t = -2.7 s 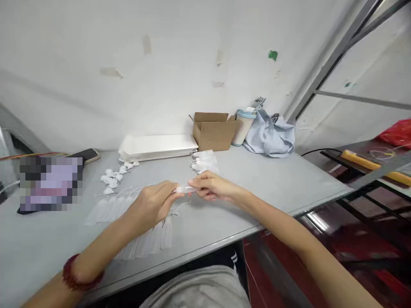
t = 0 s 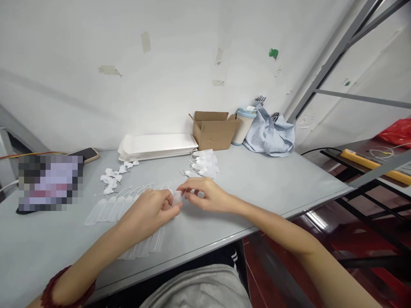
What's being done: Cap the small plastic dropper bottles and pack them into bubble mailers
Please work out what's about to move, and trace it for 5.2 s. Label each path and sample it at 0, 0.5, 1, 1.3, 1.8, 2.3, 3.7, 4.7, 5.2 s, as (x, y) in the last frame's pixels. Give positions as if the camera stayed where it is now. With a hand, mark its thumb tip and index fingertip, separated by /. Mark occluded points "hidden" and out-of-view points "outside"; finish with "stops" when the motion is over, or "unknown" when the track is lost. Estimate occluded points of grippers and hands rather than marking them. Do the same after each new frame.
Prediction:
small translucent dropper bottle: (177, 198) (180, 196) (182, 183) (185, 184) (189, 182) (189, 181) (187, 189) (185, 187) (183, 184)
small white bottle cap: hidden hidden hidden hidden (117, 187) (129, 169) (178, 188) (174, 187) (176, 183)
left hand: (180, 204)/(170, 214) (184, 202)/(176, 207) (184, 190)/(182, 189) (171, 181)/(172, 183) (109, 189)/(112, 188) (134, 170)/(134, 169) (183, 189)/(184, 188) (178, 184)/(176, 195) (181, 185)/(178, 184)
right hand: (187, 194)/(176, 195) (180, 198)/(182, 195) (183, 190)/(179, 181) (183, 193)/(182, 182) (182, 192)/(189, 180) (182, 190)/(189, 179) (179, 197)/(183, 187) (179, 196)/(183, 183) (186, 176)/(191, 185)

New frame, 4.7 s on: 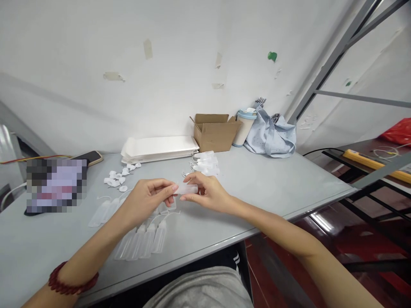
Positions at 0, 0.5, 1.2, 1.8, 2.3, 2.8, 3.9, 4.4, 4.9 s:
small translucent dropper bottle: (187, 189) (185, 186) (185, 190) (187, 188) (185, 189) (196, 174) (198, 177) hidden hidden
small translucent dropper bottle: (172, 201) (172, 201) (172, 201) (172, 201) (172, 201) (172, 201) (175, 196) (190, 180) (184, 193)
small white bottle cap: hidden hidden hidden hidden hidden (127, 187) (149, 180) (166, 189) (177, 188)
left hand: (179, 185)/(177, 197) (183, 187)/(180, 186) (180, 193)/(174, 205) (183, 190)/(174, 209) (182, 194)/(174, 199) (126, 188)/(130, 189) (152, 180)/(149, 180) (168, 190)/(171, 191) (175, 187)/(177, 194)
right hand: (181, 198)/(184, 185) (188, 178)/(192, 187) (188, 183)/(193, 188) (187, 190)/(186, 187) (186, 180)/(196, 187) (197, 177)/(197, 172) (176, 208)/(173, 205) (185, 186)/(191, 184) (183, 192)/(189, 188)

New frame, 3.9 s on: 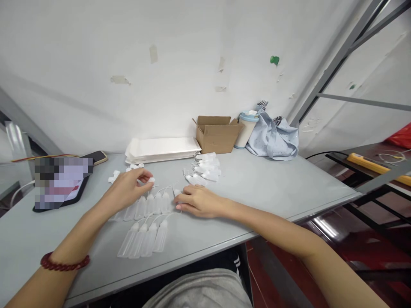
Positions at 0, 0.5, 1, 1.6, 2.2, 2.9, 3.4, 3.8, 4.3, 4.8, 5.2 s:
small translucent dropper bottle: (177, 196) (192, 181) (186, 193) (186, 193) (185, 194) (187, 196) (185, 191) stops
small white bottle cap: (152, 181) (168, 190) (179, 189) (179, 190) (179, 192) (180, 195) (179, 190) stops
left hand: (155, 181)/(152, 180) (171, 190)/(173, 192) (177, 187)/(178, 195) (180, 187)/(174, 204) (182, 191)/(174, 206) (184, 194)/(179, 207) (184, 190)/(176, 205) (184, 191)/(176, 205) (181, 189)/(172, 207) (182, 191)/(178, 201) (183, 187)/(177, 206)
right hand: (177, 209)/(175, 205) (186, 187)/(192, 185) (185, 192)/(191, 189) (186, 191)/(193, 189) (186, 191)/(194, 190) (186, 193)/(194, 191) (186, 192)/(191, 187) (188, 181)/(198, 194) (187, 193)/(183, 189) (188, 186)/(187, 193) (189, 195)/(184, 188)

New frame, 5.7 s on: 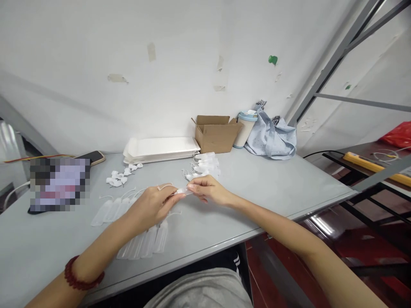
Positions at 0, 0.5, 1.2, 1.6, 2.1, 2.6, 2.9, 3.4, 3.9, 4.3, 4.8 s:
small translucent dropper bottle: (185, 191) (195, 176) (197, 177) (197, 178) hidden hidden hidden hidden hidden hidden hidden
small translucent dropper bottle: (161, 238) (161, 238) (161, 238) (159, 238) (184, 189) (181, 182) (185, 189) (183, 195) (185, 189) stops
small white bottle cap: hidden (121, 176) (144, 175) (156, 179) (162, 178) (169, 181) (173, 188) (175, 197) (177, 191) stops
left hand: (179, 194)/(173, 202) (125, 177)/(118, 183) (147, 177)/(141, 180) (161, 180)/(155, 184) (165, 180)/(162, 182) (170, 183)/(171, 186) (174, 189)/(173, 197) (179, 197)/(176, 202) (180, 193)/(181, 192) (181, 192)/(177, 200) (181, 190)/(176, 202)
right hand: (187, 186)/(188, 195) (194, 176)/(194, 174) (187, 196)/(183, 192) (165, 247)/(158, 240) (177, 204)/(180, 199) (184, 187)/(190, 181) (185, 188)/(189, 184) (179, 185)/(183, 190) (181, 180)/(193, 186) (181, 178)/(189, 187) (177, 183)/(184, 187)

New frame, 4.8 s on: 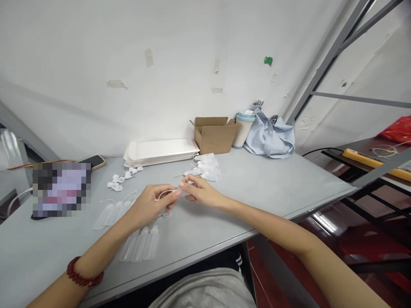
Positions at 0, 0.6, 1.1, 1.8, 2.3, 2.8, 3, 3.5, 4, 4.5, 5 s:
small translucent dropper bottle: (184, 190) (183, 186) (183, 186) (184, 187) (193, 170) (199, 171) hidden hidden hidden hidden hidden
small translucent dropper bottle: (166, 205) (166, 205) (166, 205) (166, 205) (166, 205) (166, 205) (166, 205) (168, 202) (184, 178) (179, 188) (181, 188)
small white bottle cap: (178, 191) (176, 186) (176, 187) (176, 189) (185, 169) hidden hidden hidden hidden hidden hidden
small white bottle cap: hidden hidden hidden hidden hidden (123, 188) (125, 187) (138, 181) (164, 186) (172, 188) (176, 188)
left hand: (182, 191)/(178, 204) (178, 186)/(176, 199) (177, 185)/(171, 200) (177, 192)/(177, 191) (131, 180)/(133, 177) (121, 187)/(124, 185) (124, 188)/(126, 186) (140, 182)/(138, 181) (166, 188)/(166, 189) (172, 187)/(169, 201) (175, 188)/(178, 193)
right hand: (178, 185)/(185, 188) (181, 184)/(183, 183) (181, 181)/(185, 180) (183, 182)/(195, 186) (192, 171)/(190, 167) (199, 172)/(196, 167) (186, 183)/(181, 178) (167, 218)/(165, 209) (181, 182)/(186, 181) (180, 187)/(182, 185) (179, 186)/(182, 187)

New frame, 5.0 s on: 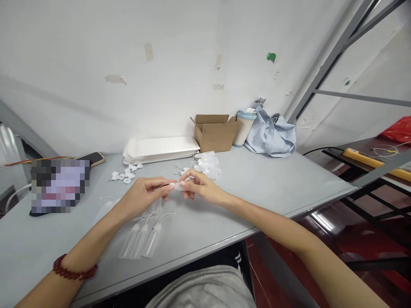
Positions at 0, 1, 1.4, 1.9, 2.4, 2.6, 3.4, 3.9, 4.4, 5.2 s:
small translucent dropper bottle: (181, 186) (181, 186) (182, 185) (183, 184) (182, 184) (181, 184) (187, 174) (192, 171) hidden hidden
small translucent dropper bottle: (158, 203) (158, 203) (158, 203) (158, 203) (158, 203) (158, 203) (158, 203) (158, 203) (158, 203) (178, 178)
small white bottle cap: (176, 186) (175, 186) (174, 185) (173, 184) (175, 184) (175, 184) (180, 173) hidden hidden hidden
small white bottle cap: hidden hidden hidden hidden hidden hidden hidden hidden (131, 185) (166, 183)
left hand: (175, 187)/(177, 191) (176, 186)/(172, 197) (176, 187)/(177, 188) (174, 181)/(170, 198) (176, 188)/(176, 186) (175, 183)/(174, 195) (141, 178)/(143, 177) (122, 186)/(130, 184) (125, 188)/(132, 185) (168, 184)/(170, 186)
right hand: (179, 184)/(182, 185) (180, 181)/(184, 184) (180, 180)/(185, 184) (180, 187)/(179, 183) (183, 176)/(186, 190) (180, 181)/(183, 189) (185, 174)/(186, 177) (191, 174)/(187, 167) (162, 212)/(153, 206) (180, 178)/(183, 178)

